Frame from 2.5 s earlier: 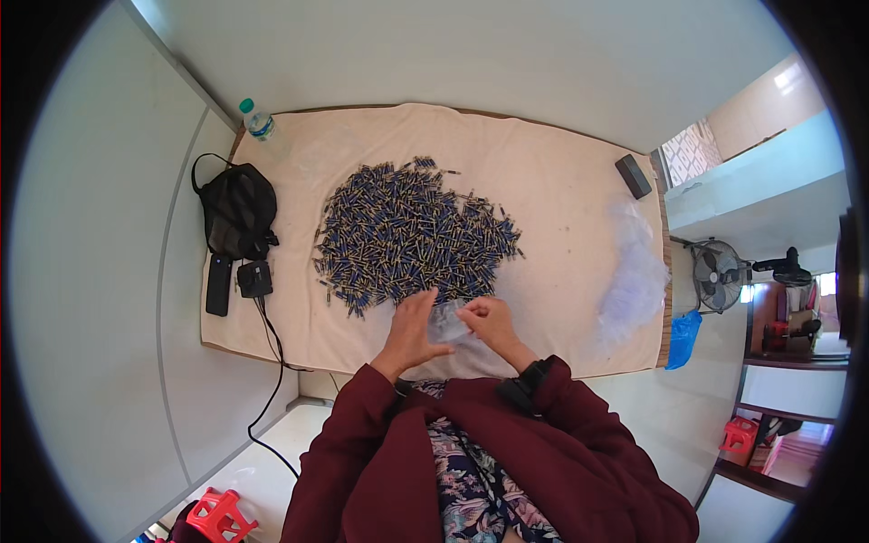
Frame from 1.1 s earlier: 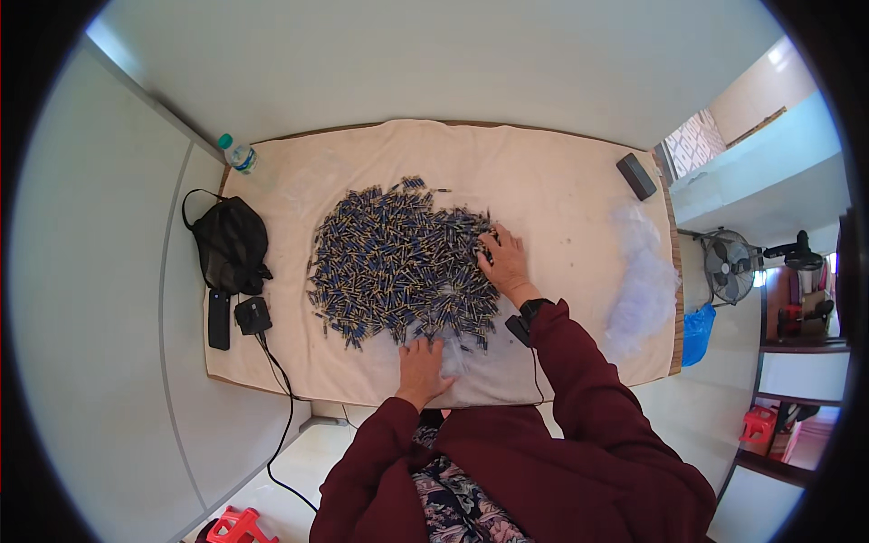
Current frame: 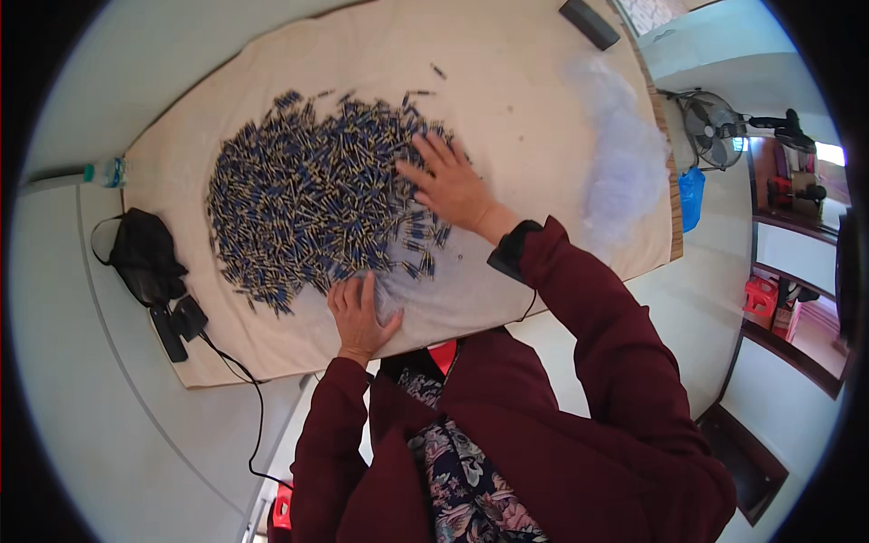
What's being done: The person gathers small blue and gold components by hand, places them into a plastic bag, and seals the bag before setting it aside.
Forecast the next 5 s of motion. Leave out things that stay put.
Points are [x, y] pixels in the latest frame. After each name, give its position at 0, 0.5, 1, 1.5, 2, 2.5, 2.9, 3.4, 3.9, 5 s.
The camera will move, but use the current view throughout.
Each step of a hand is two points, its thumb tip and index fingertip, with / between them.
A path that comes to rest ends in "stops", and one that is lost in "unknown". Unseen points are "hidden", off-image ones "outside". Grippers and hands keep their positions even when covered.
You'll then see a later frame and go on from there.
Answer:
small clear plastic bag: [379, 301] [382, 302] [381, 305] [382, 298] [390, 319] [390, 315] [394, 304] [393, 316] stops
left hand: [397, 310]/[369, 271] [399, 318]/[370, 278] [403, 320]/[370, 287] [404, 317]/[367, 278] [397, 295]/[370, 266] [399, 294]/[384, 268] [397, 300]/[394, 270] [410, 235]/[379, 183] [405, 224]/[394, 181] [464, 134]/[468, 95]
right hand: [419, 197]/[400, 168] [425, 189]/[402, 154] [429, 186]/[406, 145] [416, 187]/[402, 144] [421, 180]/[424, 128] [394, 243]/[368, 221] [428, 155]/[403, 130] [392, 118]/[389, 87] [430, 238]/[412, 226] [474, 78]/[462, 66]

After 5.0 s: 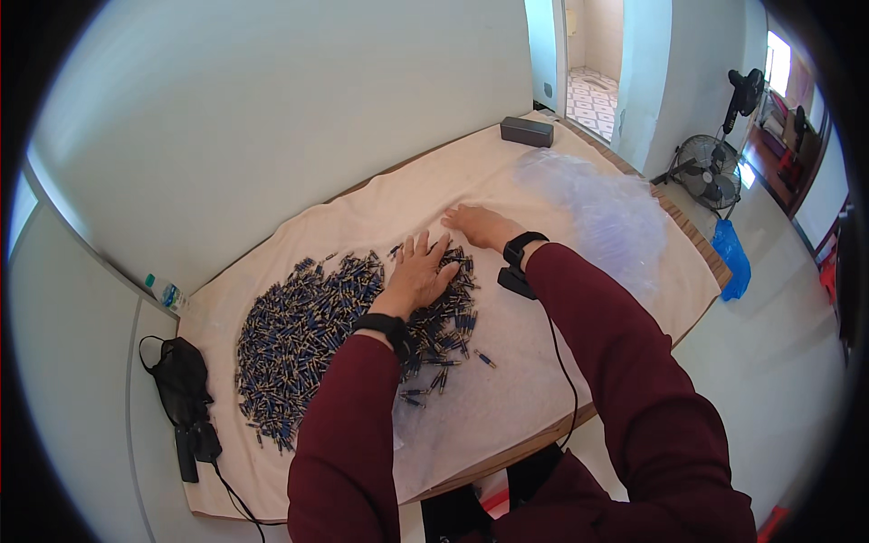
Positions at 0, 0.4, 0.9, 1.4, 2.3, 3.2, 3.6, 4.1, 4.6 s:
small clear plastic bag: [383, 441] [383, 441] [383, 441] [383, 441] [383, 441] [395, 449] [398, 441] [399, 462] [399, 462]
a few blue and gold components: hidden hidden hidden hidden [408, 366] [430, 360] [440, 357] [418, 376] [415, 392]
left hand: [451, 270]/[444, 235] [478, 320]/[482, 294] [418, 360]/[430, 330] [436, 354]/[421, 323] [397, 393]/[397, 365] [416, 446]/[398, 397] [422, 430]/[399, 387] [408, 374]/[422, 370] [411, 390]/[424, 393]
right hand: [453, 226]/[442, 220] [468, 225]/[445, 215] [465, 229]/[462, 228] [426, 311]/[427, 298] [452, 365]/[434, 363] [431, 382]/[440, 364] [445, 363]/[453, 357] [422, 385]/[426, 387] [417, 391]/[412, 385]

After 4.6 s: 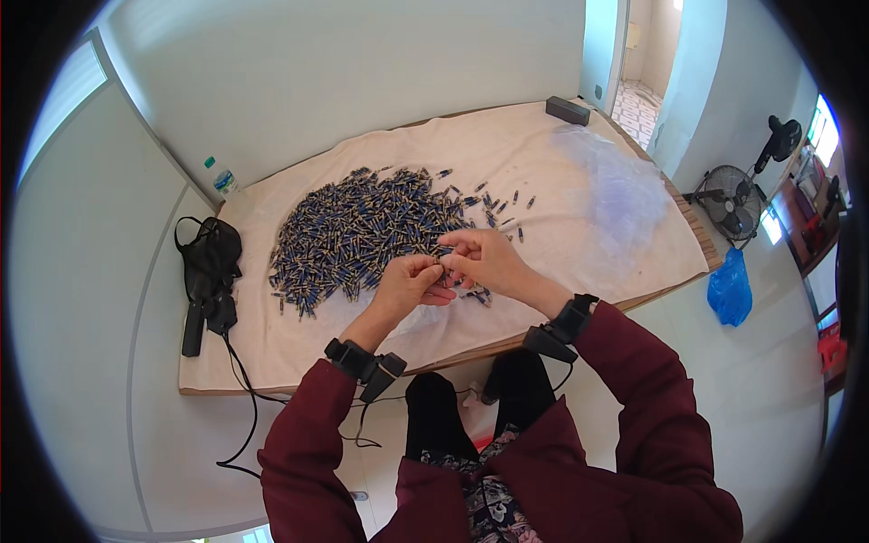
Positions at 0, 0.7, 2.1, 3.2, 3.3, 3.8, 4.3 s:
small clear plastic bag: [411, 319] [427, 308] [409, 299] [421, 304] stops
handful of blue and gold components: hidden hidden [456, 262] [426, 223] [430, 214] [453, 236] [462, 264]
a few blue and gold components: [443, 266] [451, 291] [413, 298] hidden hidden hidden hidden
left hand: [439, 265]/[449, 272] [417, 305]/[435, 298] [400, 310]/[402, 297] [439, 241]/[430, 219] [438, 236]/[425, 211] [456, 262]/[444, 227] [462, 276]/[456, 256]
right hand: [447, 259]/[442, 258] [458, 280]/[455, 281] [422, 303]/[425, 290] [429, 230]/[425, 215] [435, 217]/[431, 202] [454, 242]/[449, 224] [468, 270]/[467, 260]

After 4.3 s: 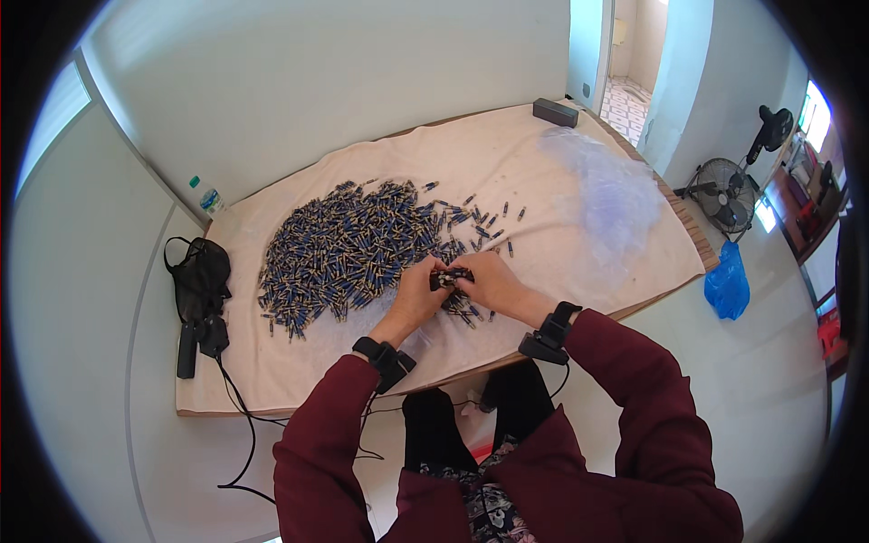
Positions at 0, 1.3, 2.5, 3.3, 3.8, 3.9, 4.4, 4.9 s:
handful of blue and gold components: [449, 278] [479, 284] [486, 293] [455, 282] hidden hidden hidden hidden
a few blue and gold components: hidden hidden hidden hidden [429, 258] [436, 257] [445, 242] [428, 249]
left hand: [450, 291]/[443, 270] [467, 298]/[473, 266] [477, 310]/[482, 276] [443, 290]/[441, 267] [428, 264]/[427, 264] [431, 263]/[431, 263] [443, 252]/[447, 263] [439, 257]/[444, 278]
right hand: [456, 285]/[454, 275] [441, 178]/[439, 161] [419, 162]/[425, 151] [466, 301]/[459, 271] [437, 260]/[439, 262] [443, 257]/[444, 261] [447, 241]/[438, 241] [431, 247]/[420, 243]

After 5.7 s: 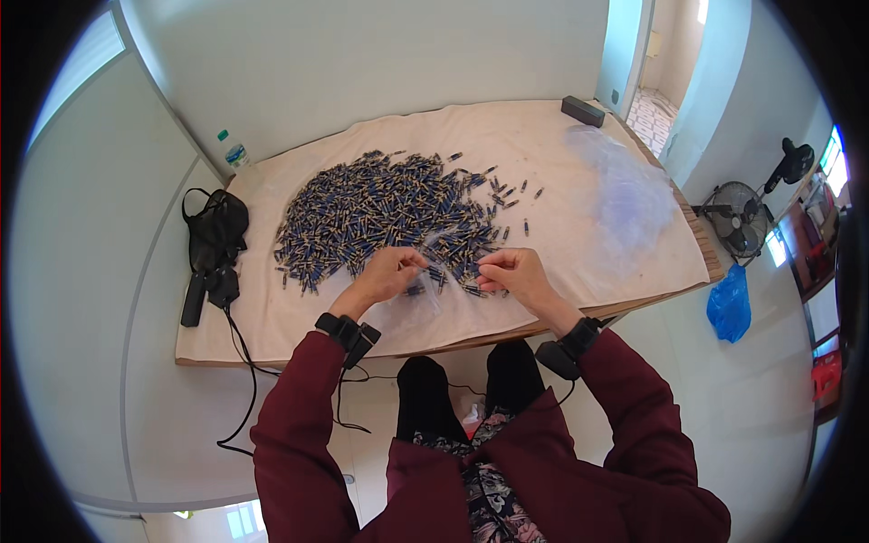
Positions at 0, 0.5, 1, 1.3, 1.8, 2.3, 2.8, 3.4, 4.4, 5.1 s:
a few blue and gold components: [477, 273] [445, 284] [434, 289] [426, 291] [414, 294] [413, 294] [414, 295] hidden hidden hidden
a few blue and gold components: hidden hidden hidden hidden hidden hidden hidden [442, 269] [444, 243] [471, 230]
left hand: [418, 271]/[428, 266] [422, 289]/[430, 286] [425, 288]/[426, 283] [416, 285]/[418, 280] [401, 296]/[404, 286] [400, 295]/[404, 287] [400, 296]/[404, 287] [416, 296]/[410, 284] [441, 247]/[438, 236] [461, 238]/[463, 231]
right hand: [481, 266]/[478, 266] [451, 285]/[450, 283] [440, 292]/[437, 290] [435, 293]/[433, 286] [432, 294]/[428, 287] [434, 296]/[431, 290] [433, 295]/[433, 288] [441, 278]/[441, 268] [453, 250]/[450, 242] [482, 223]/[475, 225]

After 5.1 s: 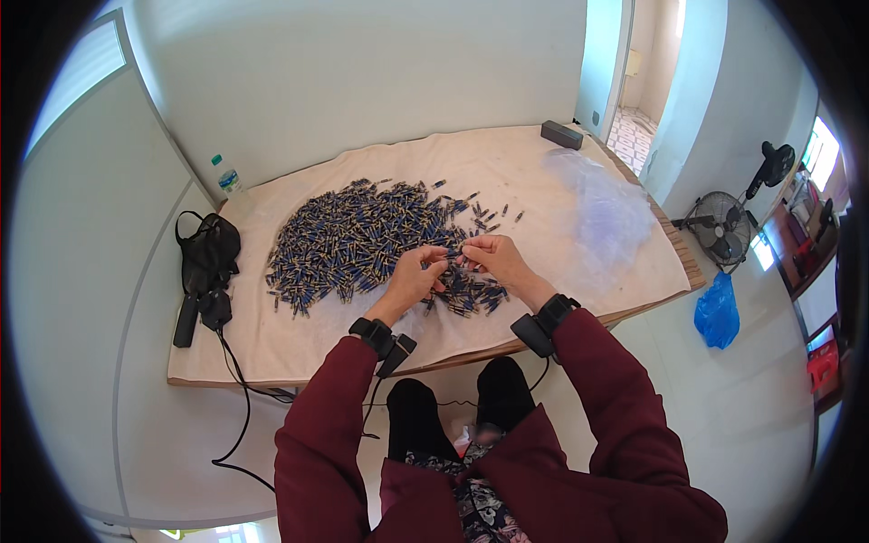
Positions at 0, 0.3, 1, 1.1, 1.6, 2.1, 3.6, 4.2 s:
a few blue and gold components: [455, 254] [451, 261] [451, 264] [450, 265] [436, 279] [425, 306] [403, 316] [405, 314]
left hand: [445, 262]/[447, 255] [452, 266]/[453, 269] [447, 268]/[449, 271] [447, 268]/[449, 273] [435, 288]/[430, 292] [392, 326]/[383, 324] [401, 329]/[386, 320] [400, 327]/[386, 318]
right hand: [465, 247]/[459, 249] [456, 258]/[451, 260] [455, 257]/[450, 259] [454, 259]/[450, 259] [445, 276]/[440, 273] [431, 303]/[428, 300] [419, 317]/[420, 309] [441, 289]/[445, 268]

